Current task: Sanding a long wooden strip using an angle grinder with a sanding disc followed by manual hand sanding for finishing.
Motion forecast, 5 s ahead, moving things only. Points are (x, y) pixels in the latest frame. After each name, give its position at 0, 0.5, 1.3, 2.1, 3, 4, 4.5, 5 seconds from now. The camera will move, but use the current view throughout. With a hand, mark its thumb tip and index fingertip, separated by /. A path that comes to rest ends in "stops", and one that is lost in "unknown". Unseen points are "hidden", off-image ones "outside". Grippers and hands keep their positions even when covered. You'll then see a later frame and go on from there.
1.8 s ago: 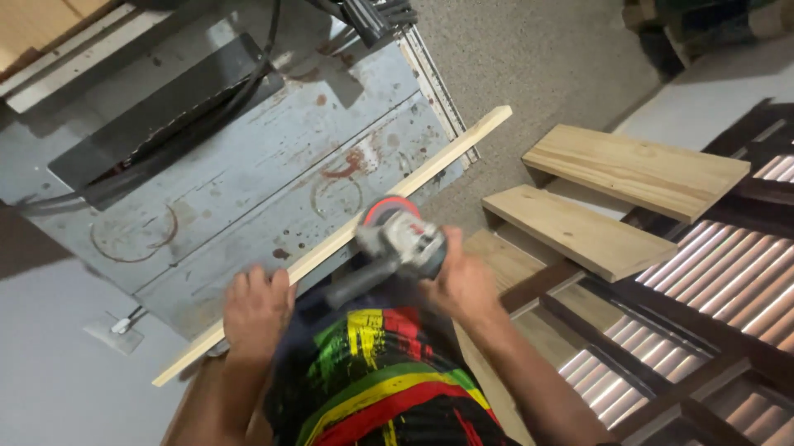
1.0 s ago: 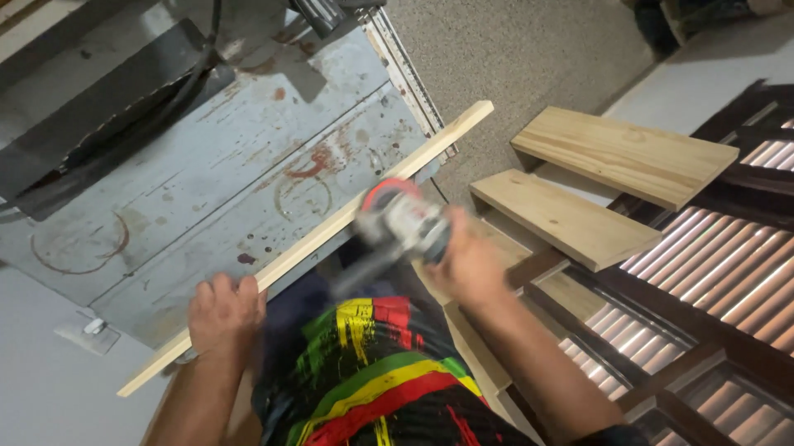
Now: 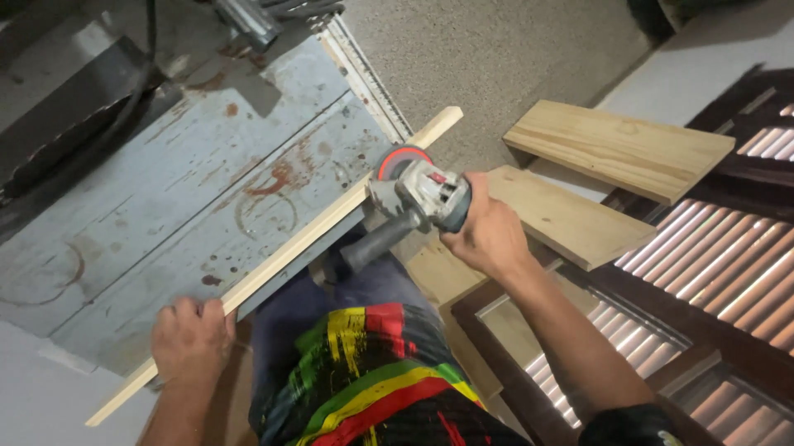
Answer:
long wooden strip: (278, 263) (279, 260) (280, 260) (282, 258) (290, 253) (291, 247) (294, 240) (291, 236)
angle grinder with sanding disc: (431, 193) (485, 147) (450, 172) (449, 174) (418, 200) (371, 238) (431, 188) (310, 280)
left hand: (231, 312)/(212, 322) (230, 308)/(212, 325) (230, 299)/(212, 327) (228, 313)/(211, 324) (231, 312)/(211, 319) (241, 302)/(204, 317) (241, 304)/(198, 318) (237, 304)/(195, 315)
right hand: (446, 234)/(461, 182) (490, 191)/(516, 145) (455, 204)/(478, 164) (459, 219)/(483, 168) (426, 247)/(449, 195) (388, 277)/(406, 224) (429, 234)/(462, 187) (335, 313)/(345, 259)

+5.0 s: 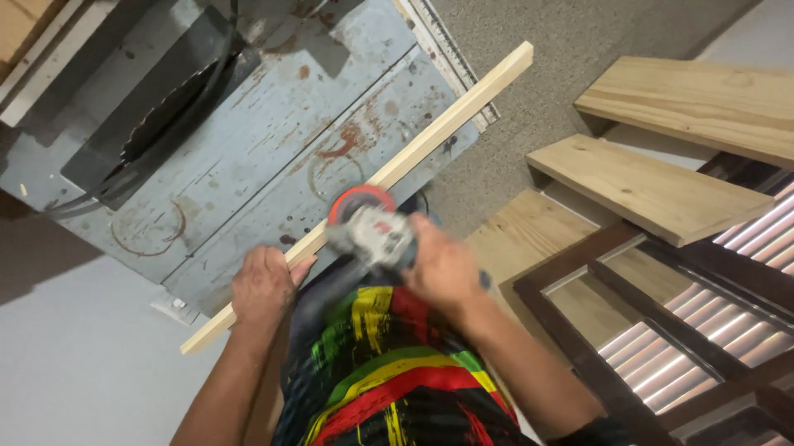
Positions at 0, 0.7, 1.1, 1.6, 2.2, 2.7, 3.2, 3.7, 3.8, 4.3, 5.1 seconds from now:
long wooden strip: (360, 198) (363, 195) (353, 203) (351, 204) (360, 216) (357, 220) (359, 220) (354, 229) (355, 227) (360, 224) (365, 219)
angle grinder with sanding disc: (380, 238) (376, 244) (528, 123) (560, 98) (548, 142) (568, 117) (583, 98) (572, 116) (584, 110) (467, 205) (541, 154)
left hand: (312, 261)/(277, 270) (317, 262)/(278, 269) (312, 263)/(275, 270) (308, 264)/(270, 281) (318, 265)/(295, 283) (312, 264)/(291, 285) (311, 256)/(297, 274) (300, 260)/(298, 261) (302, 261)/(298, 259) (313, 262)/(300, 250) (314, 266)/(305, 243)
right hand: (404, 271)/(414, 217) (405, 279)/(409, 222) (531, 169)/(564, 121) (551, 138)/(593, 94) (558, 183)/(587, 131) (580, 158)/(606, 105) (580, 146)/(624, 87) (573, 161)/(610, 107) (575, 154)/(625, 103) (483, 245)/(502, 189) (524, 183)/(567, 146)

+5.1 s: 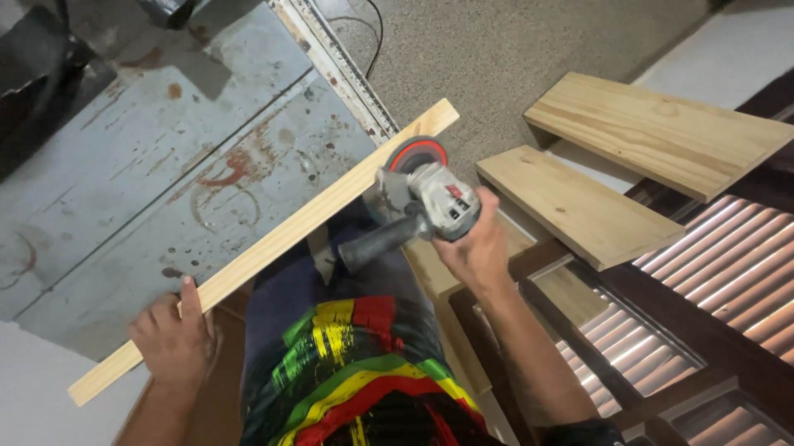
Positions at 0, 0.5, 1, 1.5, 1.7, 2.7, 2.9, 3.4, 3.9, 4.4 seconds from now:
long wooden strip: (267, 250) (268, 248) (268, 249) (262, 255) (269, 250) (213, 287) (215, 284) (232, 272) (234, 273) (236, 265)
angle grinder with sanding disc: (443, 201) (423, 214) (450, 191) (445, 203) (479, 168) (365, 244) (274, 315) (334, 259) (380, 227) (324, 277)
left hand: (201, 304)/(187, 281) (196, 304)/(186, 279) (192, 302)/(188, 281) (197, 305)/(186, 284) (208, 315)/(191, 287) (166, 337)/(146, 309) (163, 336)/(145, 310) (181, 316)/(163, 298) (181, 314)/(166, 299) (116, 376)/(80, 366)
right hand: (424, 230)/(470, 193) (407, 242)/(450, 202) (436, 224)/(477, 188) (453, 242)/(483, 192) (475, 217)/(515, 158) (375, 284)/(398, 227) (298, 343)/(302, 296) (350, 307)/(369, 257) (380, 277)/(413, 220) (328, 326)/(350, 268)

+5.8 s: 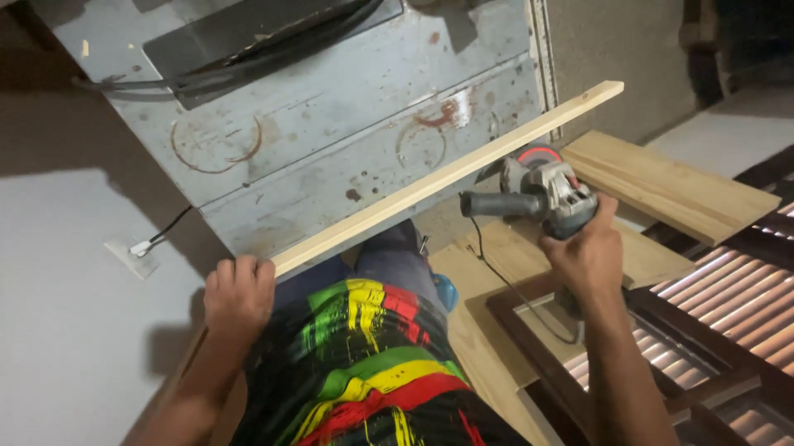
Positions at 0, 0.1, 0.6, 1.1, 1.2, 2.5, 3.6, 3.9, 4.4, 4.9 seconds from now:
long wooden strip: (419, 190) (423, 183) (427, 181) (435, 176) (435, 174) (426, 169) (441, 133) (438, 97) (409, 138) (457, 200)
angle grinder with sanding disc: (558, 196) (557, 196) (469, 219) (536, 184) (548, 176) (688, 270) (711, 186) (594, 155) (430, 113) (413, 112)
left hand: (269, 271)/(263, 268) (274, 262)/(277, 247) (278, 259)/(291, 234) (283, 258)/(292, 236) (283, 259)/(291, 237) (306, 273)/(283, 278) (331, 319)/(313, 311) (286, 324)/(270, 325) (148, 370)/(126, 383) (178, 349)/(154, 359)
right hand: (543, 239)/(592, 202) (539, 237)/(587, 204) (463, 262)/(500, 217) (517, 224)/(562, 186) (523, 217)/(567, 181) (688, 297)/(647, 277) (701, 207)/(663, 191) (565, 177)/(563, 173) (413, 123)/(419, 120) (396, 117)/(413, 137)

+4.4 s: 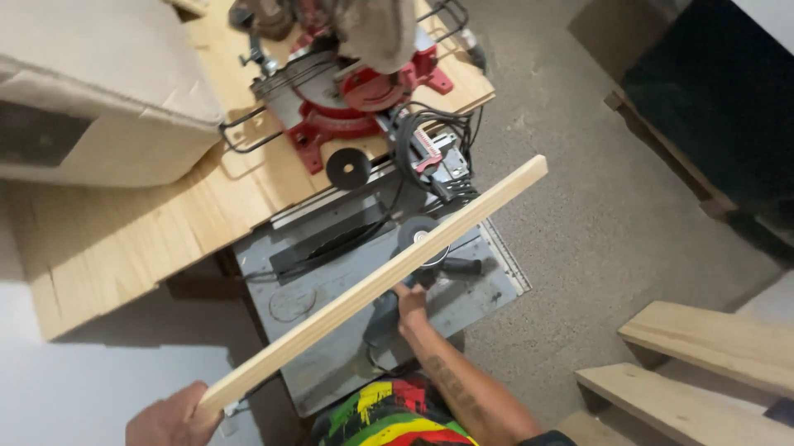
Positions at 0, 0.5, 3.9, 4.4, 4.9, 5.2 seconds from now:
long wooden strip: (378, 284) (409, 317) hidden hidden outside outside
left hand: (215, 410)/(202, 419) (232, 409)/(218, 415) unknown
right hand: (391, 280)/(405, 282) (384, 278)/(407, 294) outside outside outside outside

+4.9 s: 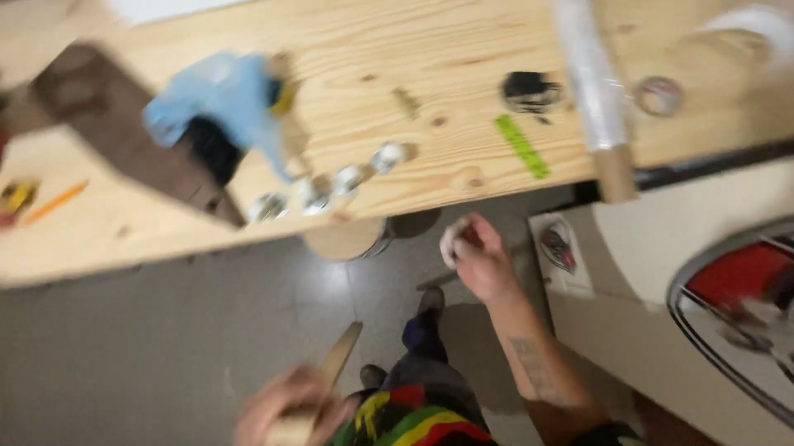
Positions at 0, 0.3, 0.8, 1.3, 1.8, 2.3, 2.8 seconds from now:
long wooden strip: (325, 378) outside outside outside outside outside outside
folded piece of sandpaper: (454, 244) outside outside outside outside outside outside
left hand: (356, 403)/(336, 387) outside/(329, 428) outside outside outside outside outside
right hand: (456, 245)/(461, 229) (359, 421)/(346, 400) outside outside outside outside outside

